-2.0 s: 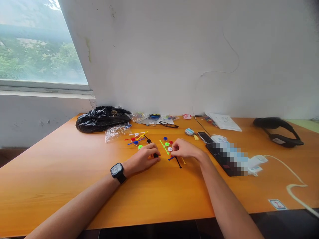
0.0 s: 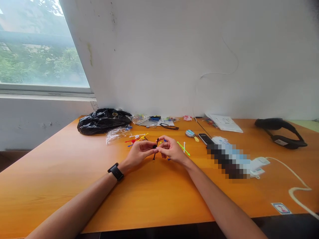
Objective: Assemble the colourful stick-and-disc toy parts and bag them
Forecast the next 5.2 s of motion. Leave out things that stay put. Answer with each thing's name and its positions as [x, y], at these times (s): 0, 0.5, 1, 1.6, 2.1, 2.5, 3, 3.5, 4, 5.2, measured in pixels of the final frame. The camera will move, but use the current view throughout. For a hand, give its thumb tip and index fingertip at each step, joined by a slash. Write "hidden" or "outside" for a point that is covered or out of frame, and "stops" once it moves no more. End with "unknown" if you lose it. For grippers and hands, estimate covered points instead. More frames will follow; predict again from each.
black toy disc: [154, 147] [152, 150] [153, 145] [144, 134] [136, 126] [135, 127] [138, 137] [142, 147] hidden [160, 154]
black toy stick: [156, 149] [152, 148] [153, 146] [144, 134] [136, 126] [137, 127] [140, 137] [142, 147] [141, 147] [160, 154]
green toy disc: [141, 149] [141, 149] [141, 149] [141, 149] [141, 149] [140, 149] [150, 158] stops
green toy stick: [164, 148] [164, 148] [164, 148] [164, 148] [164, 148] [164, 148] [164, 148] [164, 148] [164, 148] [177, 136]
left hand: [159, 151]/[158, 146] [156, 154]/[155, 152] [153, 146]/[154, 142] [144, 133]/[144, 132] [134, 126]/[133, 124] [133, 129]/[134, 126] [145, 141]/[142, 143] [142, 138]/[145, 139] [146, 148]/[144, 148] [142, 143]/[142, 139]
right hand: [156, 148]/[157, 142] [154, 148]/[153, 146] [158, 141]/[157, 138] [159, 140]/[160, 151] [143, 166]/[138, 154] [142, 167]/[138, 154] [158, 147]/[157, 149] [166, 147]/[166, 150] [166, 149]/[166, 151] [176, 132]/[177, 134]

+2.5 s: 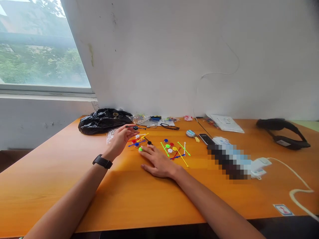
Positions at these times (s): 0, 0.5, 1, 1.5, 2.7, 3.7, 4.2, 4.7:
black toy disc: [135, 127] [139, 138] [142, 148] hidden [160, 154] stops
black toy stick: [138, 127] [140, 137] [142, 147] [141, 147] [160, 154] stops
green toy disc: [141, 149] [150, 158] [150, 158] [150, 158] [150, 158] [145, 146] [132, 127] [127, 123]
green toy stick: [165, 149] [165, 149] [165, 149] [165, 149] [176, 136] [162, 145] [168, 141] [164, 137]
left hand: [133, 129]/[135, 126] [145, 141]/[142, 143] [142, 138]/[145, 139] [146, 148]/[145, 148] [142, 143]/[142, 140] [147, 147]/[145, 146] [136, 131]/[133, 126] [130, 124]/[129, 122]
right hand: [142, 167]/[138, 154] [158, 147]/[158, 149] [166, 147]/[166, 150] [166, 149]/[166, 151] [176, 132]/[177, 134] [161, 146]/[163, 151] [165, 144]/[168, 147] [164, 142]/[165, 140]

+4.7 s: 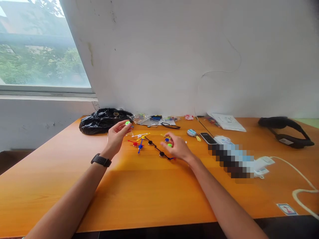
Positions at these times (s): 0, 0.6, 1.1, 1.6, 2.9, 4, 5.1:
green toy disc: [128, 123] [148, 137] [152, 143] [151, 147] [133, 124] hidden [140, 147]
green toy stick: [165, 137] [170, 127] [155, 142] [154, 147] [133, 123] [152, 148] [139, 147]
left hand: [130, 124]/[129, 122] [152, 141]/[151, 135] [155, 146]/[156, 143] [153, 148]/[156, 147] [133, 125]/[132, 124] [151, 148]/[152, 150] [158, 154]/[163, 154]
right hand: [165, 142]/[166, 139] [173, 130]/[169, 128] [156, 145]/[154, 145] [155, 147]/[153, 149] [167, 134]/[166, 144] [174, 137]/[175, 142] [181, 147]/[186, 149]

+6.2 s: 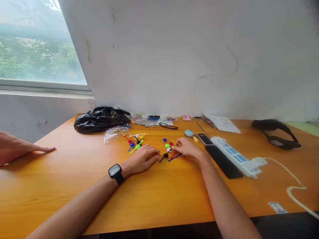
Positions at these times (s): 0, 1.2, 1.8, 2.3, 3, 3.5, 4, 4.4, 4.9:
yellow toy stick: [174, 143] hidden [154, 138] [154, 143] [155, 148] [158, 147] [160, 149] [160, 151] [165, 153]
yellow toy disc: hidden hidden [152, 144] [152, 144] [153, 148] [153, 150] [155, 152] [157, 153] [164, 154]
red toy stick: [173, 155] [173, 155] [173, 155] [173, 155] [173, 155] [173, 155] [175, 151] [175, 151] [180, 136]
left hand: [158, 156]/[161, 156] [160, 158]/[163, 157] [157, 148]/[155, 142] [157, 147]/[157, 143] [157, 150]/[159, 147] [158, 151]/[157, 148] [158, 153]/[157, 151] [159, 154]/[158, 148] [161, 158]/[163, 153]
right hand: [173, 147]/[178, 149] [159, 144]/[158, 147] [162, 141]/[154, 134] [157, 146]/[152, 140] [157, 149]/[151, 143] [174, 142]/[171, 143] [175, 154]/[174, 154] [177, 151]/[178, 152] [177, 137]/[175, 135]

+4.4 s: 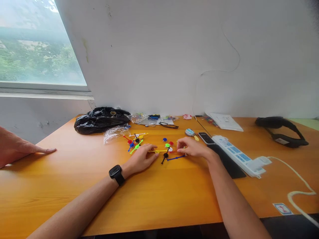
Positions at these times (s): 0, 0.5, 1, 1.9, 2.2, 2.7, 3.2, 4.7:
yellow toy stick: [159, 151] [164, 153] stops
yellow toy disc: [157, 153] [164, 154] stops
red toy stick: [175, 151] [180, 136] [175, 137] [173, 142] [171, 143] [169, 142] stops
green toy disc: [167, 145] [167, 145] [167, 145] [167, 145] [167, 145] [167, 145] [167, 145] [159, 153]
left hand: [158, 154]/[158, 148] [161, 158]/[162, 153] [161, 157]/[163, 154] [160, 157]/[162, 155] [160, 159]/[162, 155] [160, 158]/[162, 155] [160, 158]/[162, 154] [158, 155]/[164, 150]
right hand: [178, 151]/[178, 151] [177, 136]/[175, 135] [177, 137]/[175, 137] [173, 141]/[170, 144] [172, 144]/[169, 145] [172, 144]/[171, 145] [176, 151]/[175, 151] [183, 148]/[186, 151]

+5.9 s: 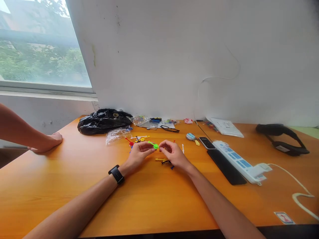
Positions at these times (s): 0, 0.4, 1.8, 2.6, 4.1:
green toy disc: [156, 146] [155, 150] [159, 156] hidden hidden
green toy stick: [155, 145] [155, 150] [159, 156] [167, 155] [167, 154]
blue toy stick: [172, 167] hidden [179, 157] [165, 141] [166, 142]
left hand: [159, 149]/[157, 147] [157, 151]/[157, 149] [162, 162]/[165, 153] [164, 171]/[170, 156] [164, 171]/[171, 156]
right hand: [159, 147]/[159, 149] [159, 149]/[157, 151] [183, 161]/[184, 161] [167, 138]/[167, 140] [170, 135]/[173, 135]

